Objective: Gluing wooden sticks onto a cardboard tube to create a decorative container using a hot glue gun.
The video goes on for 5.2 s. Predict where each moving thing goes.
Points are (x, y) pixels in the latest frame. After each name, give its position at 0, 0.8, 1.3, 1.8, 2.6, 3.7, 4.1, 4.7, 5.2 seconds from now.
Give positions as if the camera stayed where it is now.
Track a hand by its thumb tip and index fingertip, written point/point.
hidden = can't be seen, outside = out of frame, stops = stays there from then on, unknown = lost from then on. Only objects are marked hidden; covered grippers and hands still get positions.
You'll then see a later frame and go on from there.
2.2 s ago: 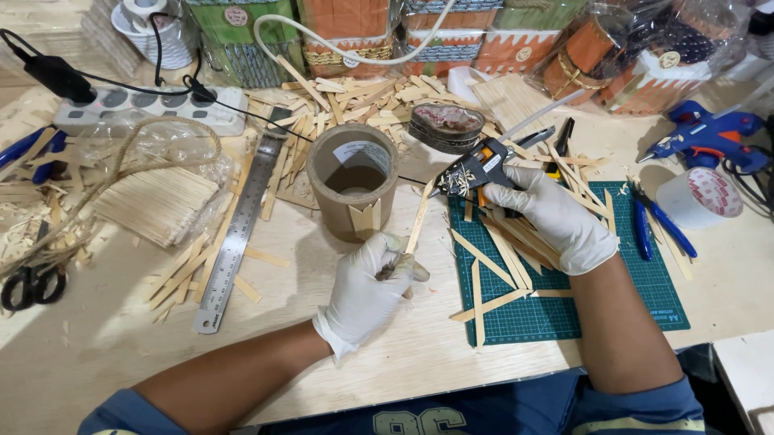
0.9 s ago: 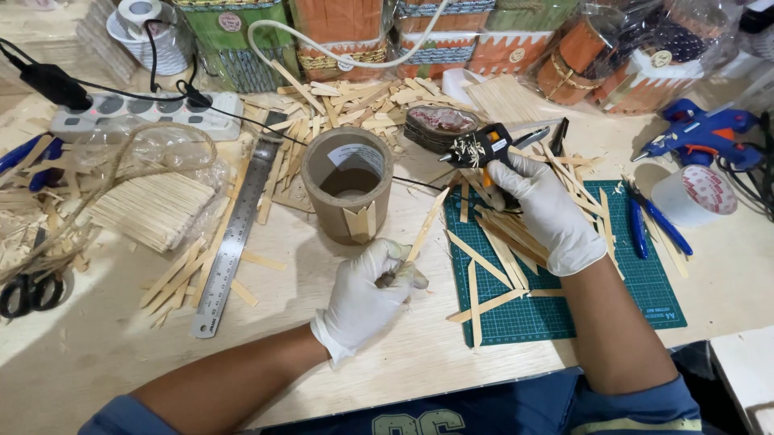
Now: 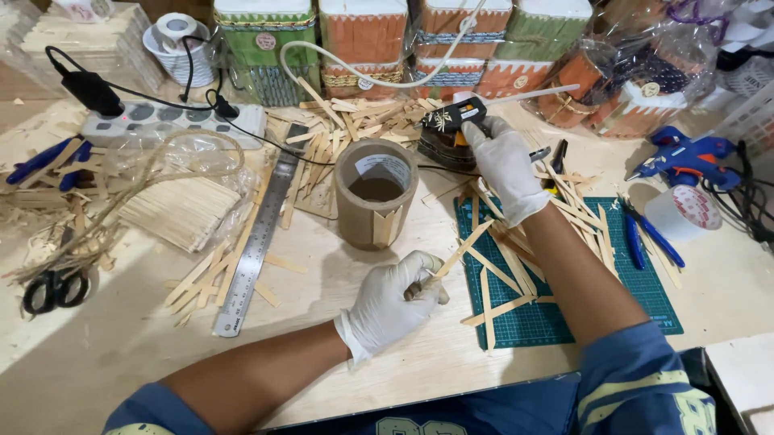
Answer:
pointed wooden stick: (461, 251) (451, 235) (445, 230) (454, 237) (434, 235) (407, 226) stops
left hand: (443, 286)/(441, 274) (433, 276)/(439, 268) (437, 267)/(440, 266) (444, 271)/(443, 272) (445, 280)/(435, 282) (383, 224)/(369, 175) (383, 221)/(368, 179) stops
right hand: (461, 126)/(470, 124) (489, 145)/(481, 133) (449, 251)/(450, 243) (433, 263)/(433, 257) (447, 262)/(440, 258) (412, 226)/(415, 218) (408, 224)/(413, 216) stops

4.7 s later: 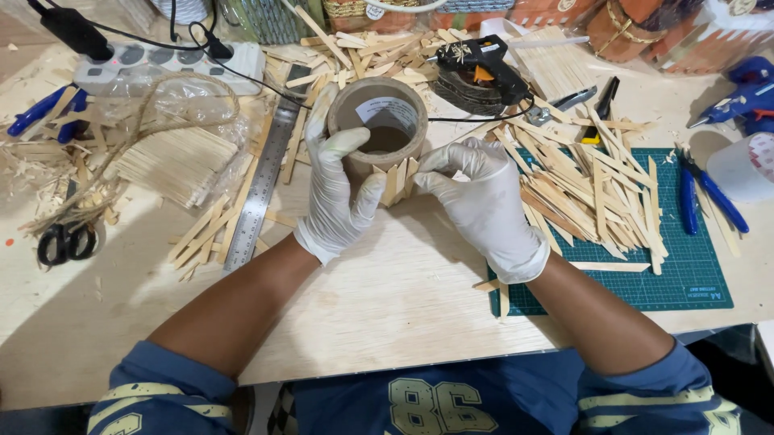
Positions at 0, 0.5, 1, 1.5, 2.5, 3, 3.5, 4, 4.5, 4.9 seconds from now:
cardboard tube: (377, 137) (377, 136) (378, 135) (381, 132) (381, 123) (377, 118) (372, 120) (371, 120) (377, 121) (379, 121)
pointed wooden stick: (410, 178) (409, 177) (405, 177) (400, 175) (390, 169) (385, 163) stops
pointed wooden stick: hidden hidden hidden hidden hidden hidden hidden hidden (484, 188) (412, 171)
left hand: (383, 172)/(363, 126) (384, 170)/(364, 127) (395, 169)/(361, 116) (392, 182)/(337, 93) (406, 184)/(342, 77) (406, 173)/(349, 88) (402, 177)/(363, 100) (411, 187)/(375, 104) (404, 186)/(359, 96) (400, 174)/(367, 105)
right hand: (411, 176)/(417, 168) (407, 177)/(415, 166) (406, 176)/(415, 166) (400, 173)/(412, 167) (413, 171)/(419, 156) (429, 158)/(431, 146) (579, 223)/(576, 213) (524, 247)/(525, 241) (499, 210)/(487, 188) (411, 189)/(412, 179)

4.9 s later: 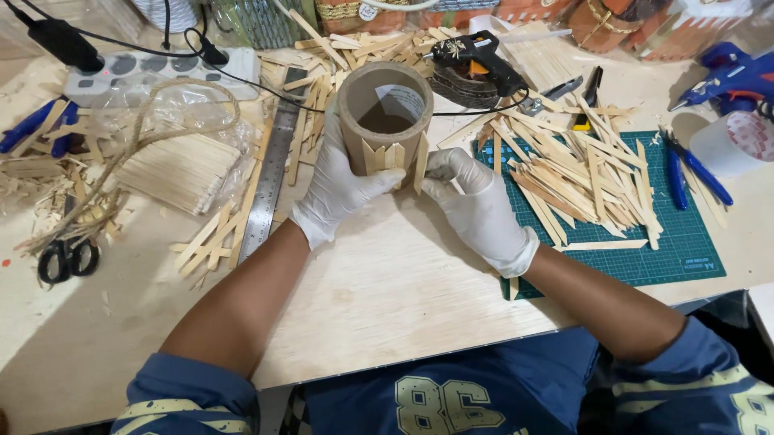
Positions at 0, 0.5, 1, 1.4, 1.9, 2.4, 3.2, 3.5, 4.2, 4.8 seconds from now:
cardboard tube: (385, 117) (387, 117) (387, 117) (387, 116) (387, 116) (388, 116) (388, 116) (382, 113) (363, 109) (350, 107)
pointed wooden stick: (395, 158) (397, 159) (398, 158) (398, 157) (397, 158) (400, 158) (400, 158) (393, 152) (370, 127) (356, 116)
pointed wooden stick: (421, 164) (411, 162) (429, 160) (417, 156) (410, 158) (414, 158) (414, 157) (406, 150) (384, 126) (372, 114)
left hand: (410, 168)/(374, 101) (408, 169)/(374, 100) (406, 168)/(369, 95) (404, 166)/(360, 88) (407, 167)/(363, 95) (406, 168)/(361, 90) (419, 167)/(354, 90) (407, 160)/(347, 90) (391, 136)/(343, 92) (394, 118)/(345, 89)
right hand: (420, 182)/(422, 172) (410, 183)/(409, 176) (429, 176)/(431, 175) (407, 182)/(424, 170) (409, 176)/(416, 173) (411, 171)/(417, 178) (411, 174)/(417, 174) (413, 176)/(411, 171) (406, 187)/(399, 170) (402, 188)/(391, 154)

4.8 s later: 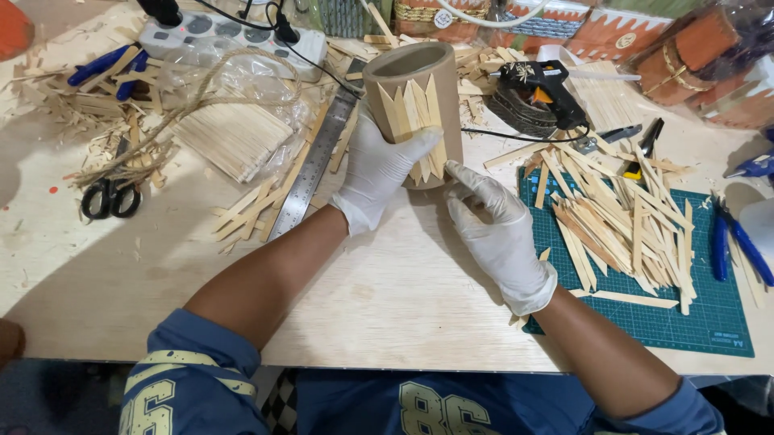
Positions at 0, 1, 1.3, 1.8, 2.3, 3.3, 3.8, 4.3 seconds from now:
cardboard tube: (415, 109) (444, 124) stops
pointed wooden stick: (418, 118) (451, 155) (454, 156) (450, 159) (451, 161) stops
pointed wooden stick: (435, 120) (465, 156) (468, 156) stops
left hand: (457, 128)/(413, 90) (465, 169)/(428, 114) (468, 167)/(430, 112) (463, 171)/(429, 115) (470, 176)/(435, 111) (475, 170)/(434, 110) (474, 173)/(423, 109) (471, 176)/(419, 111)
right hand: (448, 199)/(446, 163) (456, 191)/(465, 186) stops

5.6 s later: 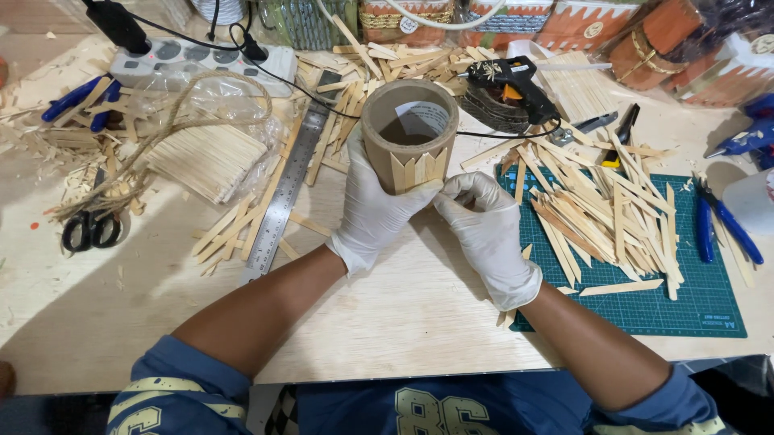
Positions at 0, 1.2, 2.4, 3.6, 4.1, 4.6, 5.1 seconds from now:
black hot glue gun: (509, 77) (509, 77) (509, 77) (509, 77) (501, 72) (538, 56) (584, 91)
pointed wooden stick: (439, 168) (438, 175) (436, 181) (471, 186) stops
left hand: (443, 182)/(390, 121) (442, 184)/(391, 120) (442, 189)/(394, 117) (442, 217)/(450, 236) stops
right hand: (429, 196)/(440, 197) (425, 198)/(436, 192) (425, 206)/(432, 197) (543, 96)/(573, 71) (501, 102)/(540, 80) (529, 97)/(553, 89) (540, 116)/(571, 99)

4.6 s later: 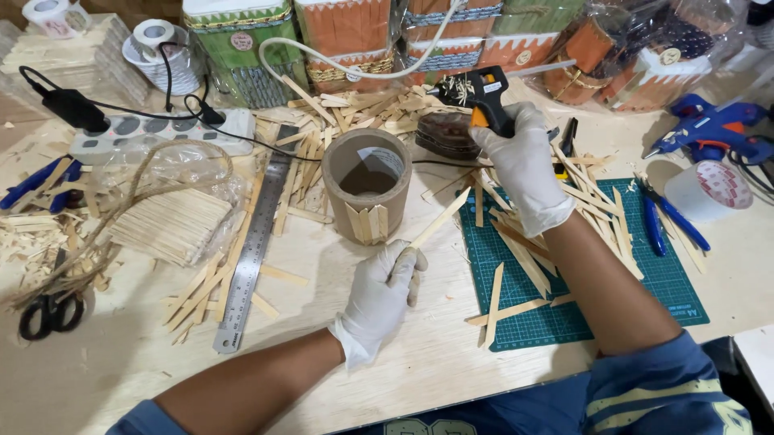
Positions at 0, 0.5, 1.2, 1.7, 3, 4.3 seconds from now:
black hot glue gun: (476, 92) (519, 122) (530, 123) (515, 177) (481, 198) (479, 199)
pointed wooden stick: (439, 220) (438, 219) (432, 214) (424, 214) stops
right hand: (475, 128)/(496, 118) (484, 148)/(509, 130) (478, 166)/(492, 156) (506, 196)/(500, 185) (469, 220)/(460, 204) (466, 217)/(460, 200)

